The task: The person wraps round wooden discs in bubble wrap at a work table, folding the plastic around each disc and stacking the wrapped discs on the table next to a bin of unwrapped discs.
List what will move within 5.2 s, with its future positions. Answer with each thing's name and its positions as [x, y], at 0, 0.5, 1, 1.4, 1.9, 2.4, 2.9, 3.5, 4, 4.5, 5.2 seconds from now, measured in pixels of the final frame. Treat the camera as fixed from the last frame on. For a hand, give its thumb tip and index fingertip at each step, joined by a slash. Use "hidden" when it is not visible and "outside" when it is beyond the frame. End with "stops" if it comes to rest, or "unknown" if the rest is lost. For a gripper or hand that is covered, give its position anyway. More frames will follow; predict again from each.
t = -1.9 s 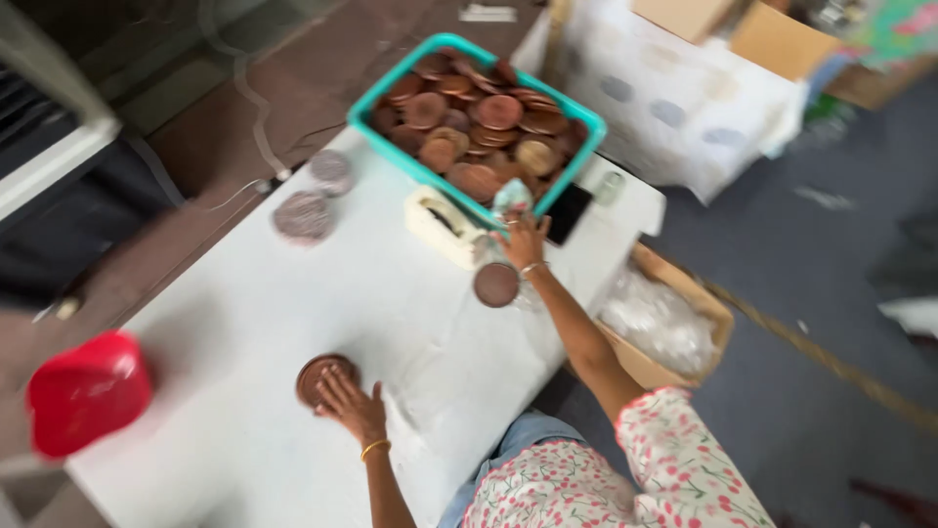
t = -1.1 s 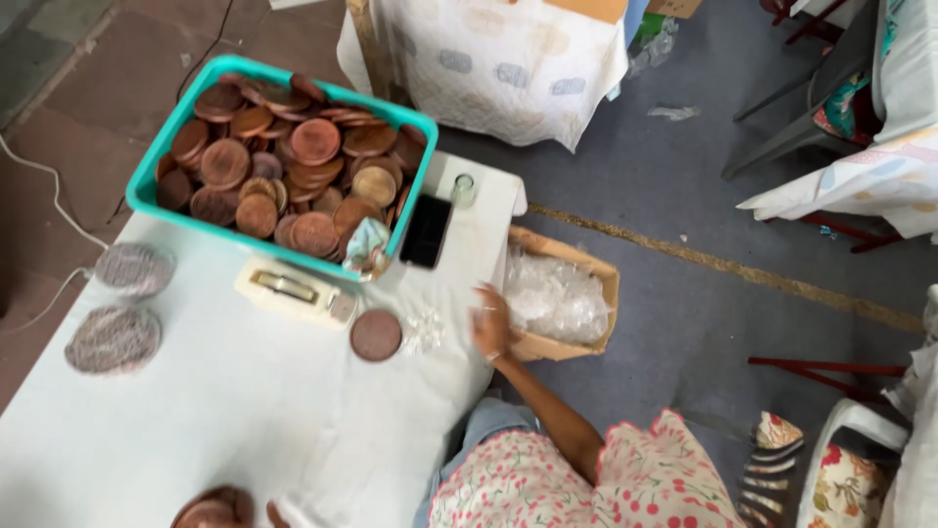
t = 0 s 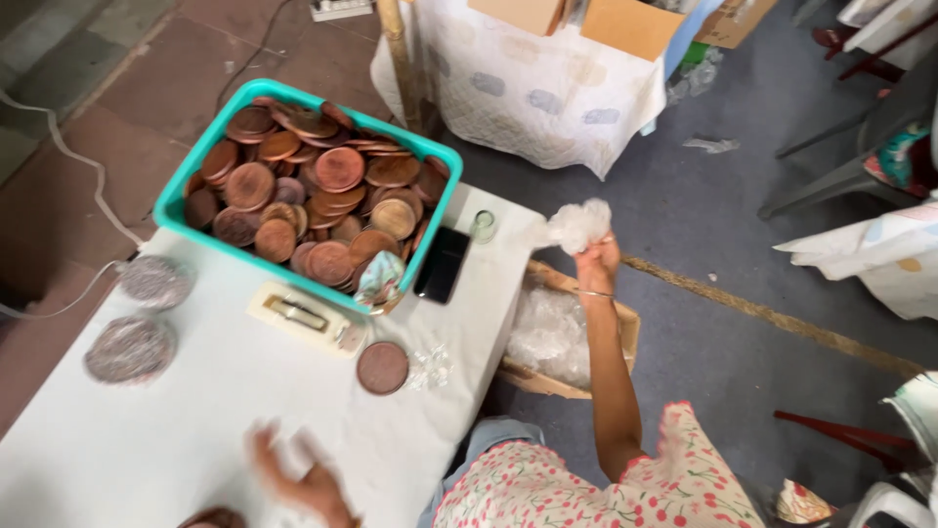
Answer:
clear bubble wrap sheet: [579, 224] [310, 407] [310, 510] [344, 480] [331, 480] [362, 446] [360, 467] [335, 484] [337, 486] [352, 520] outside
left hand: [293, 433]/[260, 431] [296, 449]/[300, 439] [239, 513]/[242, 505] [294, 473]/[273, 479] [271, 516]/[259, 505] [284, 500]/[229, 499] [307, 465]/[304, 455] outside/[241, 525] outside outside [293, 515]/[263, 510]
right hand: [595, 247]/[593, 215] [331, 393]/[334, 384] [349, 372]/[355, 385] [352, 455]/[354, 437] [330, 445]/[321, 425] [342, 404]/[352, 414] [348, 429]/[348, 421] [347, 417]/[344, 414] [341, 426]/[346, 414] [335, 500]/[319, 466] [320, 492]/[313, 472]

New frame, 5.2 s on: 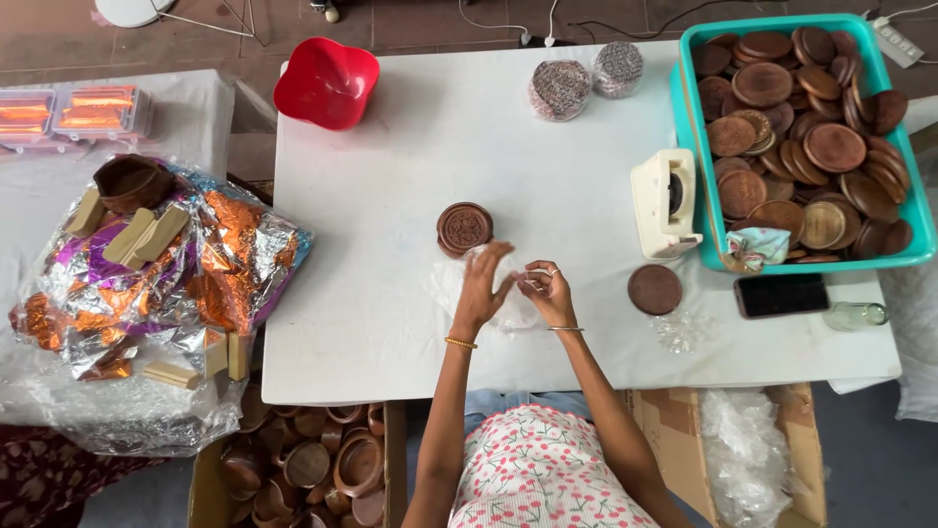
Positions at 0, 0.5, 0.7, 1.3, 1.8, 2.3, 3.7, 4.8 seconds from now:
clear bubble wrap sheet: [491, 293] [508, 308] [514, 312] [548, 320] [583, 333] [569, 334] [546, 320] [555, 314]
left hand: [517, 273]/[511, 248] [531, 279]/[524, 273] [532, 282]/[523, 276] [556, 284]/[553, 284] [562, 287]/[559, 283] [541, 281]/[535, 278] [518, 273]/[519, 274] [515, 258]/[518, 281]
right hand: [521, 282]/[529, 268] [539, 276]/[541, 260] [536, 275]/[536, 263] [558, 265]/[574, 254] [705, 298]/[724, 301] [669, 324]/[684, 316] [557, 272]/[554, 283] [550, 274]/[553, 258]

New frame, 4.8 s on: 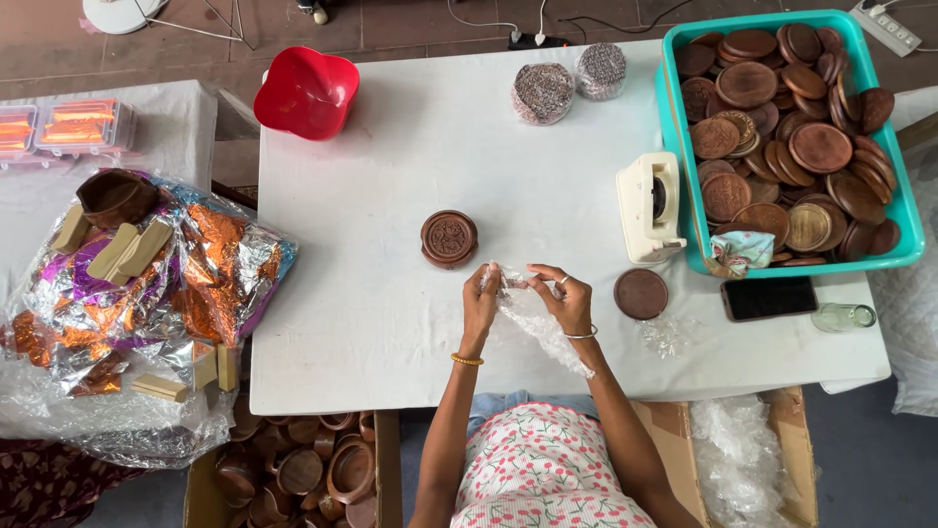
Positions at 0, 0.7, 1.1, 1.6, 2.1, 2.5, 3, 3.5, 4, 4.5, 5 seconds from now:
clear bubble wrap sheet: [536, 320] [533, 320] [531, 323] [526, 330] [522, 324] [516, 320] [522, 328] [516, 312] [514, 304] [498, 298] [504, 293]
left hand: [494, 264]/[499, 286] [495, 264]/[498, 287] [498, 265]/[499, 286] [528, 294]/[521, 304] [490, 275]/[494, 267] [487, 269]/[495, 270] [490, 264]/[503, 277] [478, 288]/[483, 245] [531, 285]/[526, 280] [520, 282]/[520, 279] [517, 278]/[511, 276]
right hand: [529, 280]/[532, 264] [523, 298]/[516, 285] [522, 293]/[520, 286] [539, 282]/[538, 272] [520, 293]/[519, 279] [523, 292]/[511, 281] [517, 292]/[514, 280] [534, 280]/[540, 260] [541, 280]/[551, 260] [534, 283]/[545, 262] [534, 282]/[541, 264]

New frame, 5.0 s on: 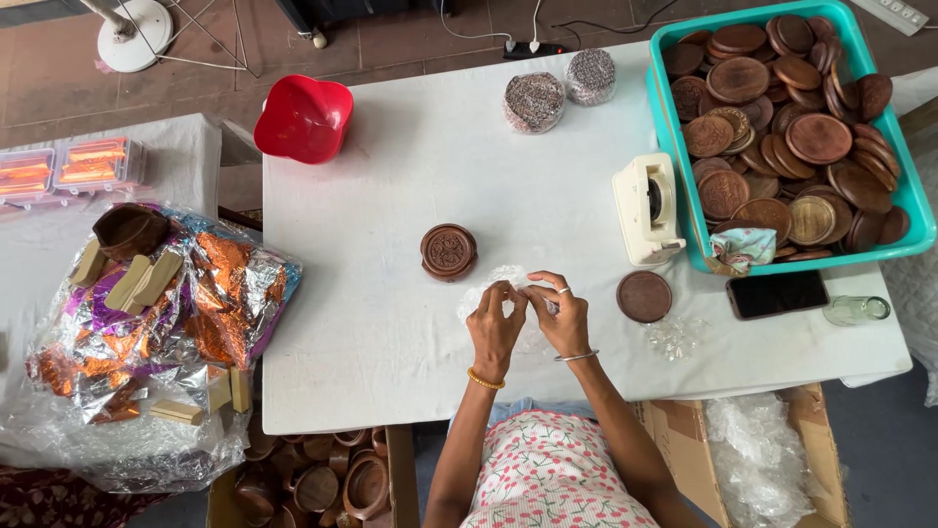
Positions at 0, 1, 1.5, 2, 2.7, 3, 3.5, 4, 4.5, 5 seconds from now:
clear bubble wrap sheet: [501, 305] [519, 304] [532, 300] [567, 339] [538, 322] [554, 317] [550, 344] [505, 335] [485, 322] [557, 373]
left hand: [513, 290]/[507, 288] [498, 278]/[503, 277] [536, 292]/[501, 253] [558, 331]/[558, 272] [524, 292]/[525, 291] [527, 296]/[533, 284] [532, 310]/[535, 304] [443, 288]/[451, 288] [414, 288]/[421, 294] [520, 304]/[510, 280]
right hand: [530, 292]/[536, 275] [541, 288]/[532, 292] [556, 285]/[553, 281] [576, 321]/[569, 324] [664, 330]/[669, 327] [645, 364]/[656, 344] [543, 320]/[525, 280] [520, 312]/[528, 292] [537, 291]/[541, 284] [522, 284]/[528, 287]

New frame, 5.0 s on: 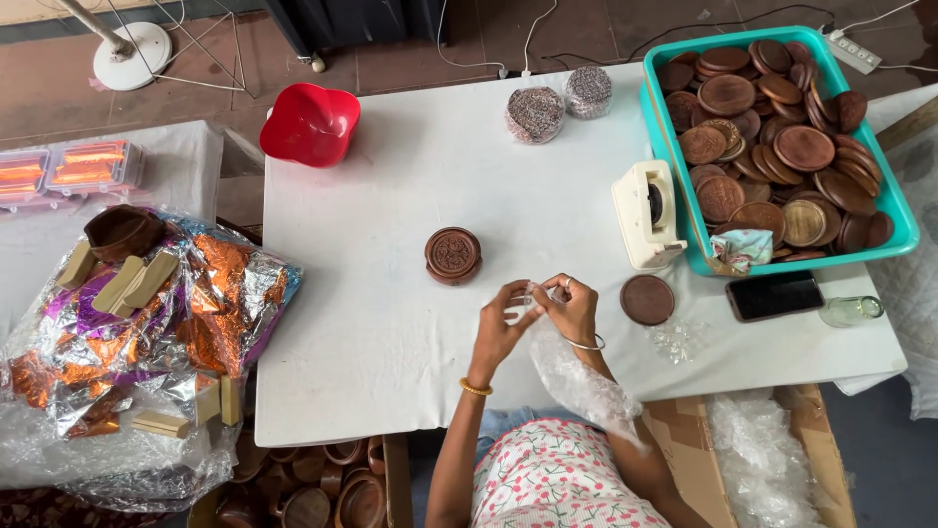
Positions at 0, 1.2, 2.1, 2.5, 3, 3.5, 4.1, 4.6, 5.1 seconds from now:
clear bubble wrap sheet: [575, 374] [533, 338] [556, 346] [552, 348] [558, 365] [552, 356] [550, 343] [578, 354] [578, 351]
left hand: [537, 305]/[526, 282] [473, 279]/[479, 285] [530, 308]/[521, 287] [532, 309]/[532, 300] [494, 286]/[507, 305] [510, 290]/[517, 297] [537, 303]/[532, 300] [563, 316]/[558, 311] [523, 308]/[516, 317]
right hand: [536, 287]/[542, 291] [548, 312]/[549, 302] [533, 288]/[530, 290] [533, 290]/[530, 292] [538, 284]/[531, 290] [530, 299]/[527, 292] [547, 286]/[545, 287] [595, 287]/[592, 289] [708, 304]/[709, 303]

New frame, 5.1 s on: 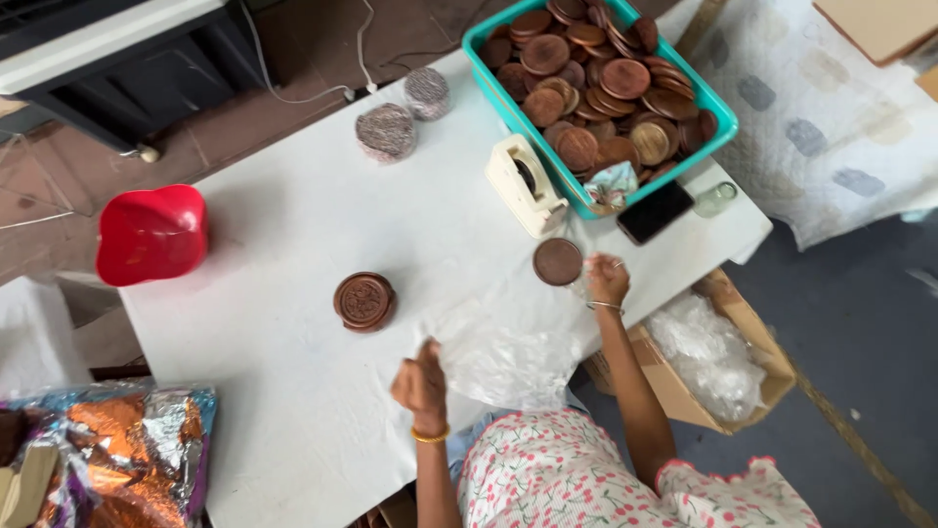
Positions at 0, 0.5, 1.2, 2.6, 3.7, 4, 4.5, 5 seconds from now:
clear bubble wrap sheet: [498, 359] [456, 346] [448, 358] [439, 358] [460, 369] [449, 375] [441, 364] [445, 397]
left hand: [432, 344]/[428, 356] [410, 330]/[409, 333] [397, 339]/[391, 339] [370, 354]/[382, 355] [425, 341]/[418, 337] [386, 343]/[389, 341] [342, 362]/[348, 362] [359, 348]/[368, 348]
right hand: [594, 256]/[595, 254] [557, 300]/[570, 294] [436, 318]/[438, 321] [453, 289]/[452, 310] [439, 322]/[434, 331] [446, 353]/[442, 339] [471, 323]/[476, 314] [522, 335]/[488, 335]

